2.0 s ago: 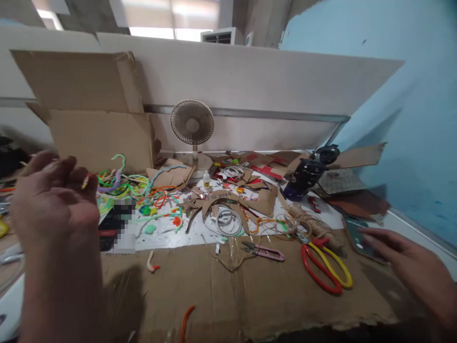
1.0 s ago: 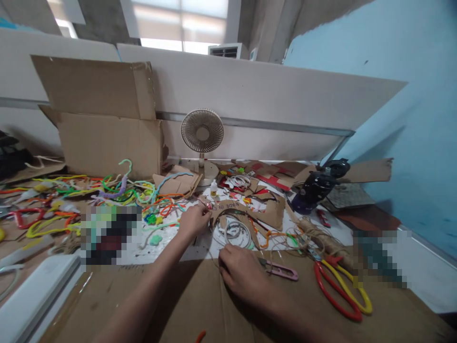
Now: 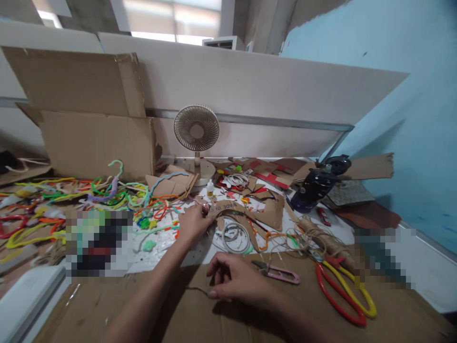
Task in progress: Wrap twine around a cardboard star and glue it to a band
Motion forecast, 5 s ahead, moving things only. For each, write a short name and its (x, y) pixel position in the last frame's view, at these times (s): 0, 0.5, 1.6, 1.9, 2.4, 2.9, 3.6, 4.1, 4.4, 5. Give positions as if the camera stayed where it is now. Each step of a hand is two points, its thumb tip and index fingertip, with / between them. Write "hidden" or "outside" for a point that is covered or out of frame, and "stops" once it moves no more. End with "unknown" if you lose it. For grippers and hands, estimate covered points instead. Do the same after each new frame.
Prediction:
printed cardboard crescent cutout: (227, 207) (225, 208) (217, 216) (216, 219) (210, 210) (210, 208) (209, 209) stops
short piece of twine: (201, 290) (212, 286) (217, 208) (213, 220) (215, 225) (214, 226) stops
left hand: (212, 216)/(207, 214) (213, 217)/(208, 215) (213, 218)/(215, 216) (215, 230)/(216, 229) (210, 221)/(209, 221) (212, 223)/(209, 220) stops
right hand: (208, 300)/(209, 278) (218, 270)/(216, 272) (219, 217)/(224, 217) (218, 229)/(221, 229) (226, 227)/(220, 225) (221, 230)/(222, 236) (227, 232)/(213, 226) (227, 233)/(211, 225) (227, 234)/(210, 225) (224, 232)/(216, 233)

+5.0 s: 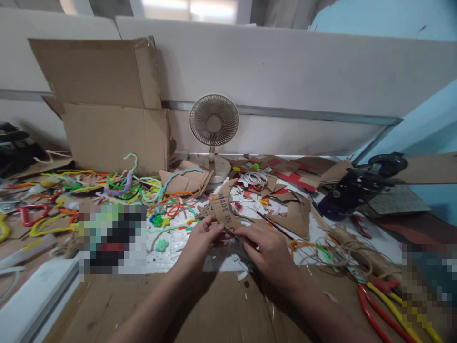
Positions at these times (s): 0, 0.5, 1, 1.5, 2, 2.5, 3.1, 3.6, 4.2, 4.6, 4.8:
printed cardboard crescent cutout: (224, 207) (225, 208) (230, 208) (233, 211) (233, 211) (233, 211) (229, 221) (230, 220) (212, 211) (207, 212) (205, 213)
short piece of twine: (230, 231) (231, 232) hidden hidden hidden hidden hidden hidden (238, 216) (237, 214) (240, 210)
left hand: (230, 223)/(227, 218) (230, 225)/(227, 220) (236, 229)/(234, 219) (240, 232)/(238, 223) (239, 232)/(240, 224) (241, 237)/(239, 221) (232, 233)/(235, 223) (224, 235)/(238, 227) (202, 224)/(217, 212) (198, 224)/(212, 219) (195, 220)/(207, 219)
right hand: (244, 237)/(234, 237) (243, 235)/(237, 237) (242, 232)/(245, 216) (239, 239)/(237, 232) (240, 239)/(237, 231) (237, 240)/(238, 230) (233, 243)/(233, 235) (239, 230)/(233, 229) (256, 220)/(256, 216) (269, 210)/(268, 203) (279, 205)/(279, 197)

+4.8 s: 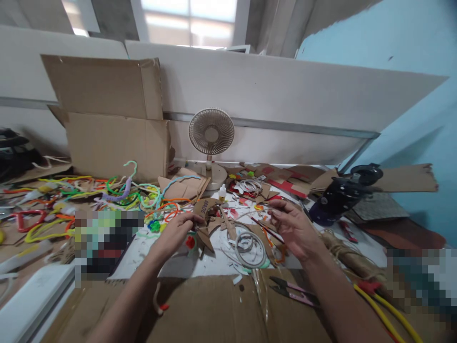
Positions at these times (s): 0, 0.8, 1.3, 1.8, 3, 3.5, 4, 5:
short piece of twine: (236, 215) (232, 225) (223, 257) hidden hidden hidden hidden hidden
pink thread snips: (294, 293) (294, 293) (294, 293) (294, 293) (294, 293) (294, 293) (283, 282) (237, 258)
left hand: (192, 225)/(204, 225) (196, 238)/(209, 218) (211, 252)/(217, 263) (182, 247)/(179, 255) (217, 234)/(219, 241) (213, 232)/(215, 239) (212, 230)/(216, 236) (223, 244)/(221, 251)
right hand: (271, 210)/(271, 204) (259, 230)/(259, 221) (234, 235)/(232, 229) (261, 228)/(261, 230) (276, 217)/(270, 214) (288, 275)/(282, 268) (281, 280)/(274, 275) (230, 235)/(228, 245)

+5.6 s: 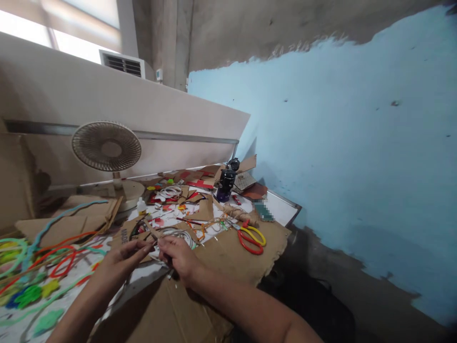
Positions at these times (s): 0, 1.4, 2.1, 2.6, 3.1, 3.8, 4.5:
printed cardboard crescent cutout: (126, 235) hidden hidden (130, 240) (133, 244) (156, 237) (149, 244)
short piece of twine: hidden hidden hidden (160, 288) (160, 288) (177, 267) (181, 267)
pink thread snips: (164, 250) (229, 240) stops
right hand: (156, 239)/(160, 252) (188, 236)/(185, 236) (158, 236)/(158, 241) (172, 227)/(175, 231) (168, 234)/(169, 237) (171, 232)/(176, 229) (169, 241)/(173, 237)

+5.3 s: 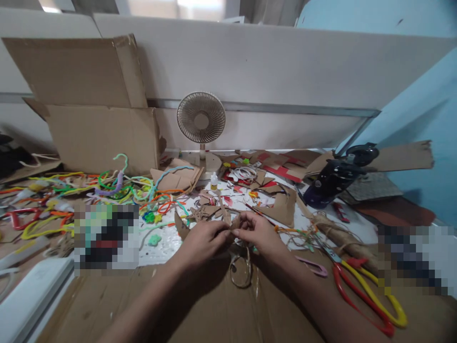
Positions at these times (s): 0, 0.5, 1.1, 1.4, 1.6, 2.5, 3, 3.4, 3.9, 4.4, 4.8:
printed cardboard crescent cutout: (199, 232) (199, 232) (181, 231) (186, 227) (186, 224) (189, 225) (186, 238) stops
short piece of twine: (241, 279) (240, 276) (221, 265) stops
coiled white cable: (241, 246) (241, 246) (243, 235) (242, 222) (244, 214) (272, 190) (246, 218) (248, 219) (251, 211) (252, 214) (236, 224)
right hand: (232, 234)/(235, 226) (233, 226)/(235, 218) (246, 222)/(241, 221) (248, 211)/(249, 211) (251, 205)/(255, 204) (281, 190)/(285, 188) (255, 207)/(256, 203) (255, 207)/(257, 203) (258, 205)/(262, 201) (255, 205)/(260, 203) (239, 212)/(236, 210)

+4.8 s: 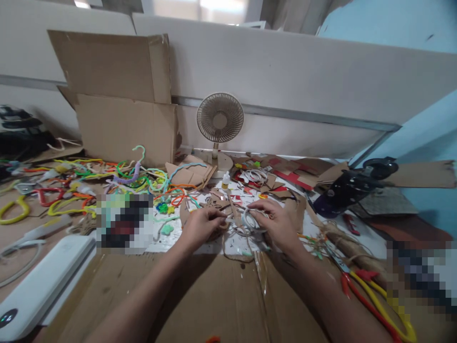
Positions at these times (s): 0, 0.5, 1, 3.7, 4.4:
printed cardboard crescent cutout: (202, 227) (200, 228) hidden (189, 231) (187, 231)
coiled white cable: (250, 221) (245, 237) stops
right hand: (252, 211)/(248, 208) (230, 220)/(229, 221) (233, 218)/(237, 219) (233, 217)/(235, 220) (233, 214)/(233, 213)

